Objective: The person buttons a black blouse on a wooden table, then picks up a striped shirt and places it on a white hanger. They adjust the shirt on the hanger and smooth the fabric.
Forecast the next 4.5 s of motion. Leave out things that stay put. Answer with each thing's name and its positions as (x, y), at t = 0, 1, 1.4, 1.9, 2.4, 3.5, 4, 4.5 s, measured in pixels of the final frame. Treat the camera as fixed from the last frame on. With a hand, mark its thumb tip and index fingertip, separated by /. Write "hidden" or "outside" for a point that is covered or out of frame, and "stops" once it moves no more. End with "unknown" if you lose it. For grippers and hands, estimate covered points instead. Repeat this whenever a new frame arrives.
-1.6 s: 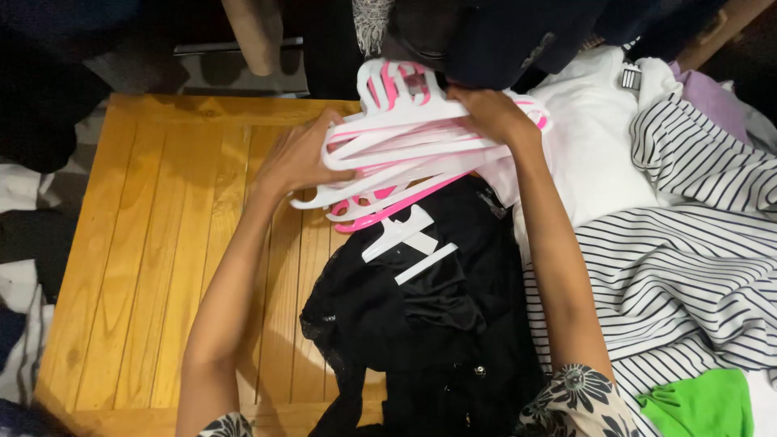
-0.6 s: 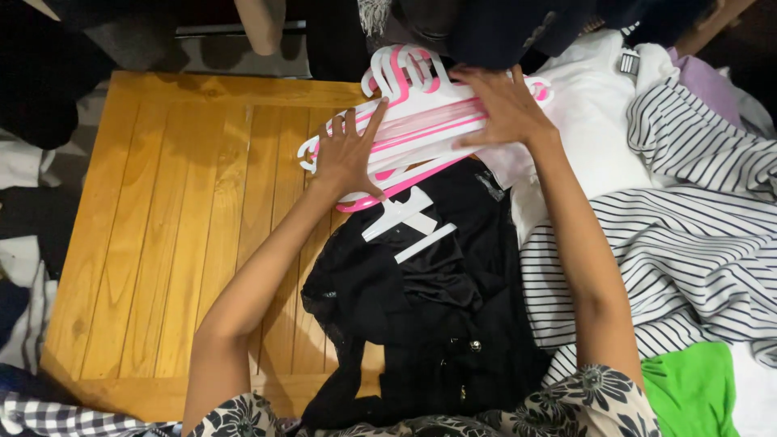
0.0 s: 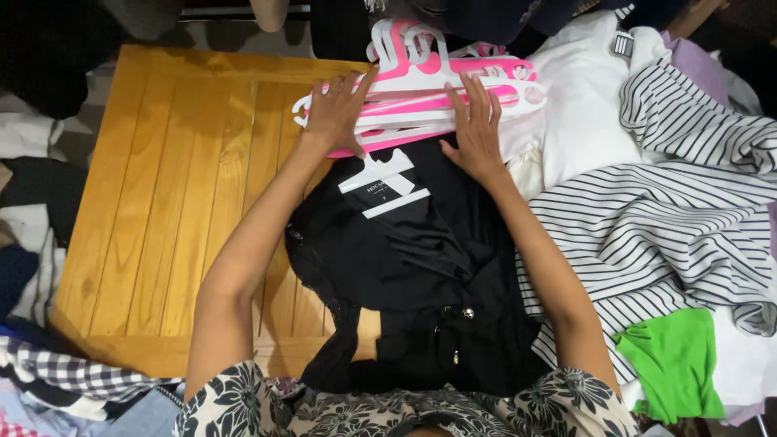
stack of pink and white hangers: (420, 100) (425, 120) (408, 140) (408, 140) (408, 140) hidden hidden hidden
black blouse on white hanger: (410, 267) (400, 305) (407, 298) (408, 298) (386, 241) (379, 234) (386, 242) (382, 250)
left hand: (364, 160)/(374, 67) (376, 168)/(388, 95) (318, 244)/(312, 219) (302, 255)/(301, 245) (284, 106)/(277, 89) (382, 272)/(392, 256) (388, 305)/(382, 288) (401, 331)/(380, 325)
right hand: (441, 143)/(448, 85) (402, 268)/(414, 245) (464, 219)/(454, 190) (480, 203)/(479, 189) (492, 110)/(489, 90) (390, 271)/(390, 260) (399, 341)/(412, 299) (415, 318)/(412, 316)

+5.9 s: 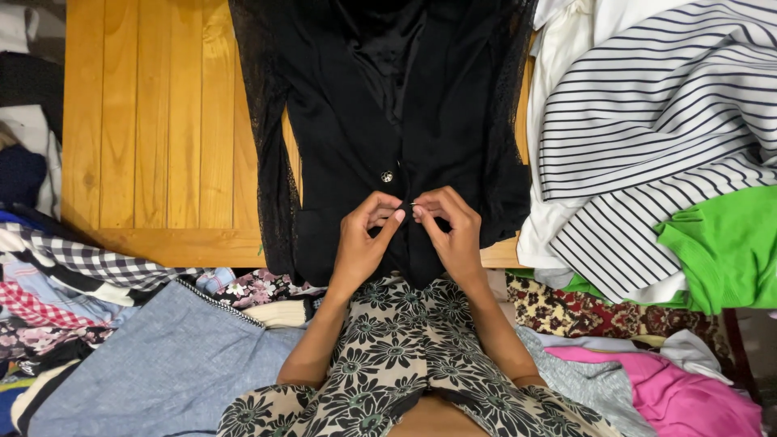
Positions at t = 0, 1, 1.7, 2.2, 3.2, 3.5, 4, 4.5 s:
black blouse on white hanger: (395, 134) (395, 131) (397, 135) (400, 148) (397, 173) (397, 172) (399, 160) (416, 183)
left hand: (404, 212)/(403, 205) (413, 215)/(408, 199) (412, 217)/(403, 203) (409, 215)/(399, 204) (407, 208)/(412, 201) (405, 208)/(411, 202) (314, 220)/(266, 208) (335, 244)/(315, 218)
right hand: (416, 205)/(414, 202) (419, 209)/(422, 202) (425, 214)/(430, 213) (408, 225)/(419, 206) (423, 213)/(420, 202) (422, 209)/(424, 193) (499, 213)/(534, 208) (549, 209)/(558, 199)

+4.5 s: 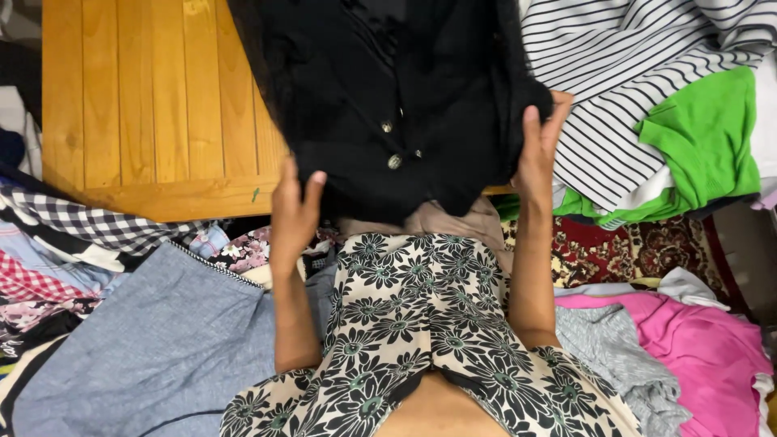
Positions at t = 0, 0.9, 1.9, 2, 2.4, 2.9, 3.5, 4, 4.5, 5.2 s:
black blouse on white hanger: (401, 97) (373, 130) (385, 133) (387, 134) (375, 136) (285, 126) (196, 62) (214, 43) (219, 37) (166, 11)
left hand: (326, 171)/(304, 155) (289, 193)/(256, 129) (278, 76)/(248, 60) (284, 80)/(253, 60) (270, 79)/(246, 70) (98, 87)/(69, 75) outside outside outside outside
right hand: (531, 106)/(538, 97) (517, 158)/(506, 104) (458, 50)/(456, 21) (459, 56)/(455, 23) (444, 18)/(452, 15) (362, 14)/outside outside outside outside outside

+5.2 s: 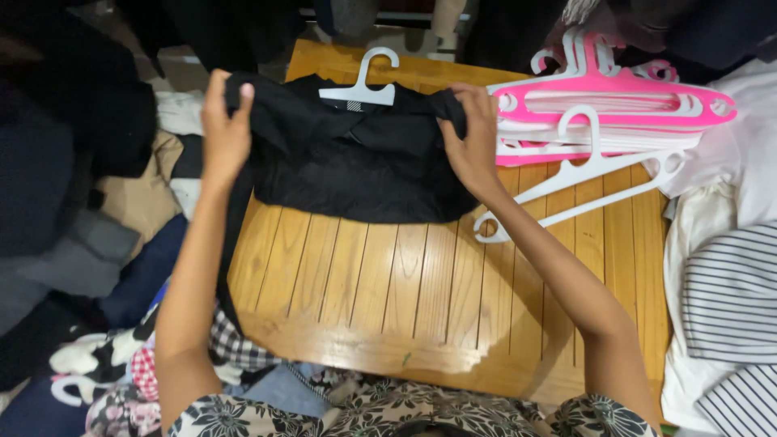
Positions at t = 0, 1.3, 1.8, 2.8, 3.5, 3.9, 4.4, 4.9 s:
stack of pink and white hangers: (607, 107) (607, 107) (607, 107) (595, 112) (582, 119) (591, 120) stops
black blouse on white hanger: (354, 155) (366, 248) (352, 225) stops
single white plastic hanger: (583, 178) (583, 178) (583, 178) (596, 196) (592, 103) hidden hidden hidden
left hand: (246, 84)/(242, 84) (273, 341)/(245, 286) (386, 327)/(394, 293) (526, 85)/(506, 87) (543, 81)/(504, 113) (578, 87)/(544, 116) (566, 99)/(527, 106) (588, 113)/(538, 141)
right hand: (443, 119)/(447, 105) (468, 330)/(461, 328) (483, 308)/(469, 287) (644, 175)/(651, 157) (638, 102)/(630, 71) (644, 135)/(674, 129) (623, 143)/(646, 150) (630, 143)/(655, 144)

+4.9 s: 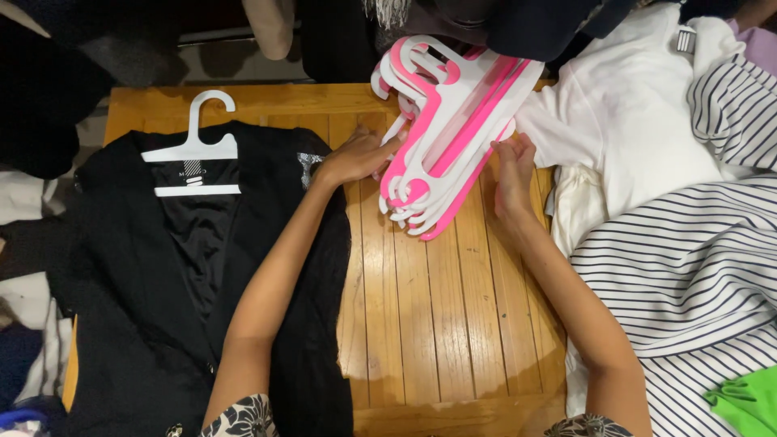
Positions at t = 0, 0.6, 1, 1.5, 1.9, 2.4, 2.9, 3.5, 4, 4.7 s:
black blouse on white hanger: (200, 291) (200, 291) (217, 303) (237, 282) (239, 251) (223, 256) (220, 265) (216, 279) (214, 278) (206, 286)
left hand: (416, 134)/(391, 164) (383, 132)/(370, 142) (222, 167)/(198, 157) (187, 202)/(151, 178) (189, 158)/(154, 134) (134, 267)/(116, 251) (107, 381)/(93, 390) (189, 380)/(178, 380) (267, 435)/(247, 403) (256, 409)/(254, 399)
right hand: (495, 142)/(523, 135) (488, 158)/(528, 133) (304, 249)/(291, 221) (254, 222)/(253, 182) (260, 175)/(259, 137) (293, 241)/(310, 242) (305, 342)/(312, 329) (290, 368)/(284, 327) (312, 371)/(305, 365) (309, 369)/(312, 354)

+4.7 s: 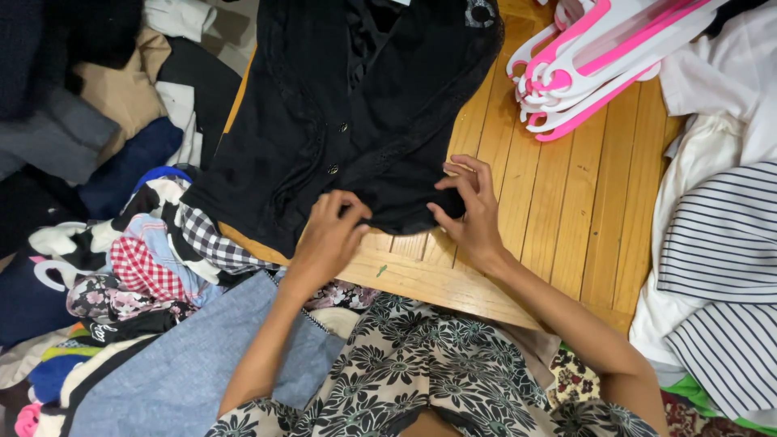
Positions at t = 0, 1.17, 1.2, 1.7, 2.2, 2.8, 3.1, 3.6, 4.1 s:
black blouse on white hanger: (346, 119) (354, 123) (358, 121) (298, 99) stops
black and white striped shirt: (722, 261) (722, 261) (722, 261) (722, 261) (722, 261) (724, 249) (683, 238) (656, 243) (614, 230)
left hand: (365, 230)/(367, 220) (332, 182)/(300, 148) (341, 179)/(309, 142) (550, 211)/(563, 159) outside outside (775, 146)/(749, 156) (706, 160)/(688, 146) (578, 166)/(573, 126)
right hand: (428, 203)/(439, 186) (429, 220)/(424, 181) (436, 220)/(432, 181) (606, 217)/(630, 184) outside outside outside outside (728, 212)/(766, 190)

